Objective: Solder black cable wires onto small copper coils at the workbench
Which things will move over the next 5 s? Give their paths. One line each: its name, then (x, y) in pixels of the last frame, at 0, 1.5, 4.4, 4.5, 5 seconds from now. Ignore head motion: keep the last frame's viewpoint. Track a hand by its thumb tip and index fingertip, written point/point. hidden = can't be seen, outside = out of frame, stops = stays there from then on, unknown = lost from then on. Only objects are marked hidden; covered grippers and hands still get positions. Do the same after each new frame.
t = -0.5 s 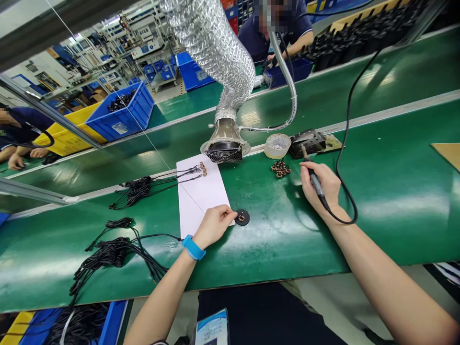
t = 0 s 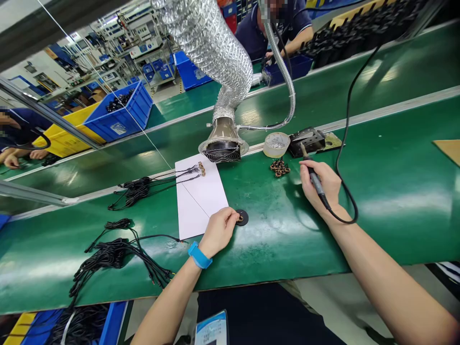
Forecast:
soldering iron: (316, 181) (315, 181) (316, 183) (316, 182) (283, 219)
bundled black cable: (119, 224) (119, 224) (102, 244) (125, 235) (133, 227)
thin solder wire: (169, 165) (167, 168) (115, 168) (134, 167) (178, 147)
left hand: (238, 213)/(237, 223) (242, 219)/(237, 224) (133, 229)/(141, 230) (155, 229)/(158, 230) (200, 207)/(202, 204)
right hand: (303, 168)/(299, 164) (302, 167)/(297, 163) (299, 167)/(299, 161) (299, 168)/(298, 162) (268, 207)/(264, 202)

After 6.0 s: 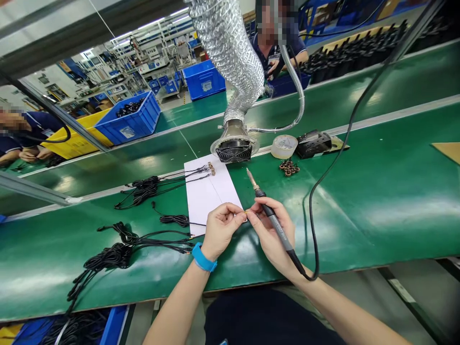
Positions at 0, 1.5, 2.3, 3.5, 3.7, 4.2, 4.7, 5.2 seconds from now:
soldering iron: (272, 217) (263, 226) (274, 222) (311, 225) (306, 225) (315, 221) (303, 219) (265, 215)
small copper coil: hidden hidden (251, 224) (253, 214) stops
thin solder wire: (195, 155) (186, 157) (195, 152) (194, 158) stops
left hand: (246, 214)/(243, 216) (249, 229)/(249, 228) (252, 221)/(252, 227) (248, 210)/(251, 215) stops
right hand: (250, 214)/(255, 201) (247, 221)/(238, 210) (255, 220)/(249, 212) (281, 213)/(273, 214) (279, 214)/(271, 216) (287, 210)/(279, 211) (279, 209)/(272, 207) (256, 210)/(246, 199)

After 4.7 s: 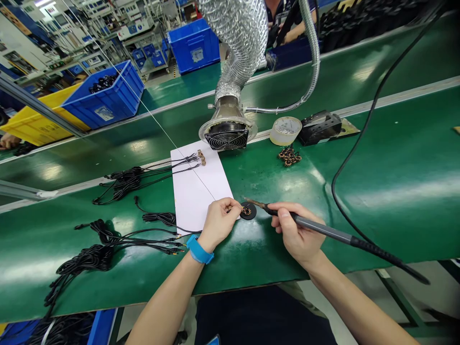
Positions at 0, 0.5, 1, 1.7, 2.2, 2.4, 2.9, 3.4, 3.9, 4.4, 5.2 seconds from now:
soldering iron: (305, 222) (259, 216) (258, 218) (318, 241) (313, 238) (320, 237) (308, 231) (260, 219) (258, 224) (309, 251) (311, 257)
right hand: (276, 209)/(268, 206) (249, 209)/(239, 197) (250, 212)/(240, 199) (291, 221)/(275, 225) (286, 219)/(272, 224) (293, 217)/(276, 221) (282, 212)/(270, 212) (249, 211)/(240, 198) (249, 215)/(239, 202) (281, 229)/(275, 225) (281, 234)/(272, 234)

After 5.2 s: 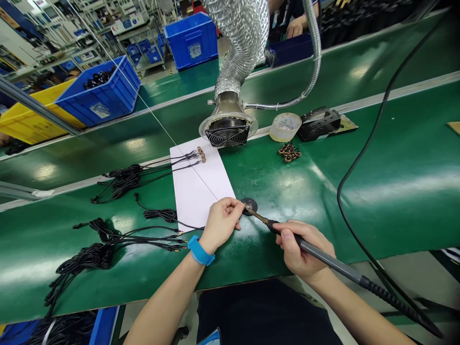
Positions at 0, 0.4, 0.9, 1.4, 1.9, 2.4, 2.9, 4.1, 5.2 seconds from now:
soldering iron: (313, 250) (319, 249) (315, 250) (319, 249) (316, 250) (326, 249) (314, 240) (265, 217) (277, 212)
small copper coil: (248, 207) (248, 207) (248, 207) (248, 207) (248, 207) (248, 207) (248, 207) (246, 202) (252, 196)
bundled black cable: (161, 214) (161, 214) (161, 214) (162, 214) (162, 214) (162, 213) (162, 214) (158, 217) (151, 220)
thin solder wire: (175, 144) (176, 144) (176, 144) (176, 144) (176, 144) (176, 144) (175, 144) (171, 116) (159, 122)
right hand: (284, 228)/(275, 229) (289, 227)/(280, 225) (285, 227)/(277, 227) (290, 228)/(282, 225) (285, 227)/(277, 226) (292, 225)/(285, 225) (285, 219)/(278, 217) (254, 213)/(249, 194) (259, 202)/(253, 188)

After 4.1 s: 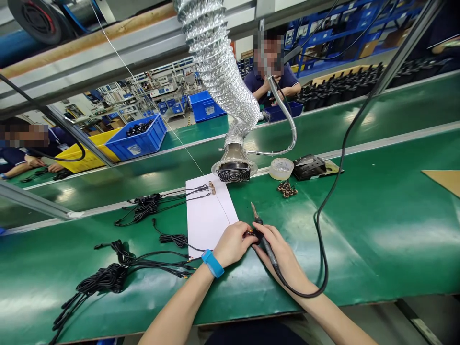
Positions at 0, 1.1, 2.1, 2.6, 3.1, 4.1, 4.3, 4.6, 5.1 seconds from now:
soldering iron: (267, 246) (273, 237) (275, 233) (276, 232) (276, 230) (283, 235) (277, 227) (261, 217) (212, 195)
small copper coil: (251, 232) (253, 223) (253, 225) (253, 225) (252, 226) (257, 226) (256, 223) (243, 209) hidden
bundled black cable: (174, 240) (172, 238) (172, 239) (172, 238) (172, 238) (159, 245) (151, 247) (160, 240) (143, 210)
thin solder wire: (194, 160) (187, 165) (192, 165) (190, 167) (187, 170) (170, 172) (177, 170) (150, 178) (141, 173)
left hand: (256, 237)/(254, 238) (246, 227)/(247, 231) (253, 232)/(249, 231) (252, 230)/(246, 232) (246, 229)/(243, 233) (220, 210)/(224, 219) (198, 231)/(196, 231) (162, 240)/(163, 236) (139, 207)/(137, 206)
right hand: (258, 243)/(253, 224) (259, 229)/(253, 216) (256, 227)/(255, 215) (258, 227)/(257, 215) (256, 227)/(258, 213) (259, 228)/(263, 213) (258, 225)/(258, 211) (246, 212)/(242, 198) (209, 198)/(203, 191)

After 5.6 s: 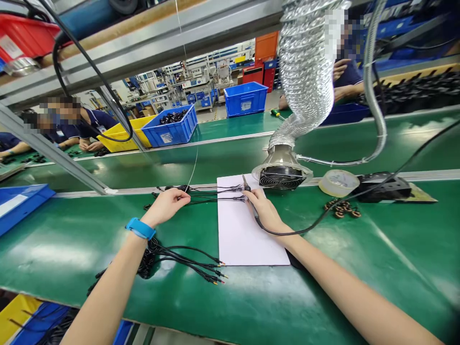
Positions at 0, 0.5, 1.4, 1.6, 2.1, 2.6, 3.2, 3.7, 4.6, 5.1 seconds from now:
soldering iron: (251, 198) (251, 197) (252, 197) (252, 196) (252, 199) (385, 255) (429, 233) (419, 233) stops
small copper coil: hidden hidden hidden hidden hidden hidden (326, 204) (330, 217) (337, 277) (342, 290)
thin solder wire: (196, 155) (173, 155) (230, 160) (229, 159) (228, 167) (246, 151) (246, 152) (260, 161) (240, 179) (246, 181)
left hand: (190, 198)/(190, 200) (176, 196)/(177, 196) (232, 200)/(230, 201) (230, 201)/(229, 202) (231, 201)/(231, 201) (301, 237)/(300, 248) (332, 210)/(330, 207) (338, 221)/(339, 218) (339, 282)/(334, 282) (346, 298)/(348, 292)
right hand: (251, 202)/(242, 192) (252, 203)/(243, 193) (252, 201)/(245, 192) (254, 201)/(244, 192) (254, 202)/(244, 193) (366, 228)/(352, 224) (411, 212)/(392, 207) (402, 210)/(387, 206) (395, 212)/(384, 208) (398, 212)/(385, 208)

